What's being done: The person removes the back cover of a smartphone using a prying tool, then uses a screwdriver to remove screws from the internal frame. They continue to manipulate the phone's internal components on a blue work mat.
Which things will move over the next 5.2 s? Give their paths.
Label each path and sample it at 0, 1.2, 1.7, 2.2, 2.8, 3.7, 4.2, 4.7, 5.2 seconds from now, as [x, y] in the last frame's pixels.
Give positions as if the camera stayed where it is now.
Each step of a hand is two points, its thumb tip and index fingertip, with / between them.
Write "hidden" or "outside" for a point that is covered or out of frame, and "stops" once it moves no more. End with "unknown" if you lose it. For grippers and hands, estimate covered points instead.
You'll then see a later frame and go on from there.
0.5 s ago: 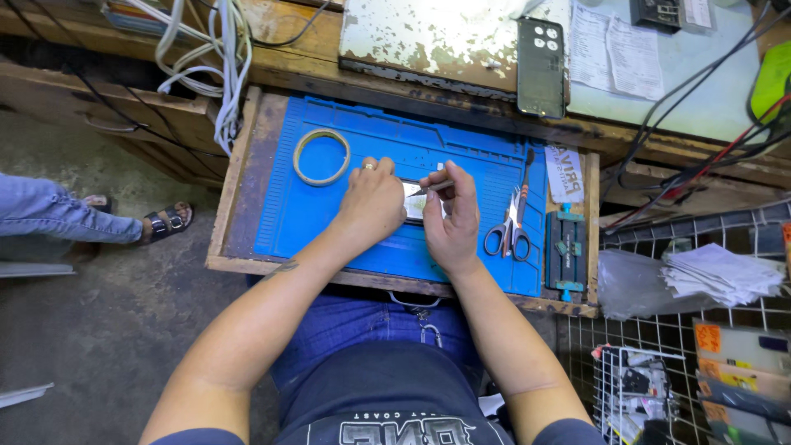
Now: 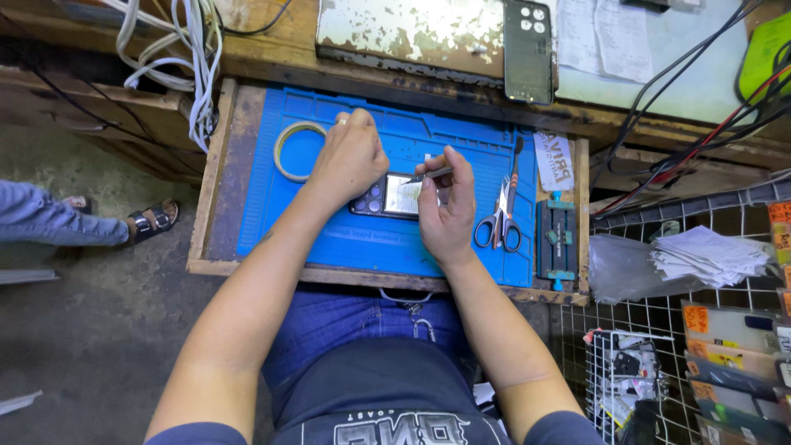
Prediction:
metal tweezers: [429, 176] [405, 159] [396, 159] [394, 152] [398, 158] [396, 159] [446, 143] [464, 139] [472, 141]
left hand: [375, 144]/[369, 145] [364, 222]/[362, 164] [367, 222]/[362, 163] [365, 221]/[375, 170] [368, 225]/[377, 172] [382, 172]/[376, 173] [378, 169]/[375, 170] [380, 167]/[374, 168] [387, 180]/[382, 180]
right hand: [425, 180]/[446, 145] [398, 164]/[408, 132] [392, 167]/[392, 142] [386, 160]/[388, 134] [394, 160]/[393, 135] [398, 160]/[402, 134] [442, 147]/[465, 118] [460, 143]/[489, 114] [465, 144]/[494, 115]

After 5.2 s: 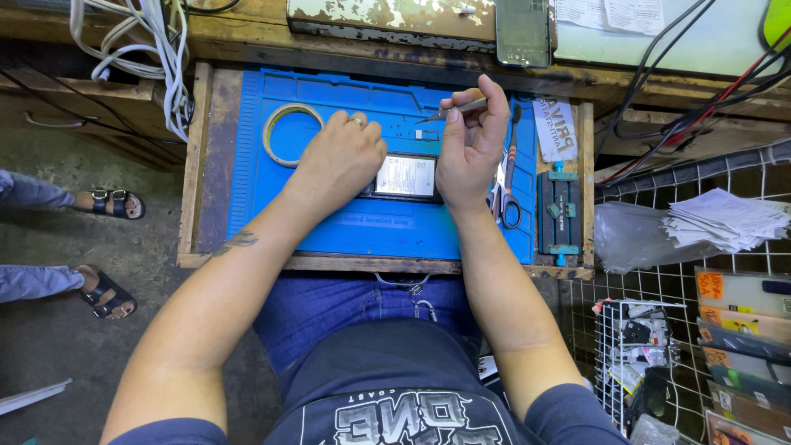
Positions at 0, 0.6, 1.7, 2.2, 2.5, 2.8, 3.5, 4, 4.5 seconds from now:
metal tweezers: [457, 110] [458, 109] [373, 126] [352, 127] [351, 126] [351, 125] [344, 123] hidden hidden
left hand: [372, 158]/[367, 159] [359, 126]/[358, 129] [346, 206]/[332, 149] [346, 203]/[332, 147] [346, 202]/[331, 147] [347, 203]/[332, 147] [346, 202]/[332, 147] [350, 199]/[338, 146] [354, 196]/[341, 142]
right hand: [451, 114]/[480, 80] [452, 113]/[482, 79] [368, 134]/[375, 99] [347, 133]/[348, 100] [345, 132]/[347, 100] [344, 131]/[347, 100] [339, 125]/[333, 101] stops

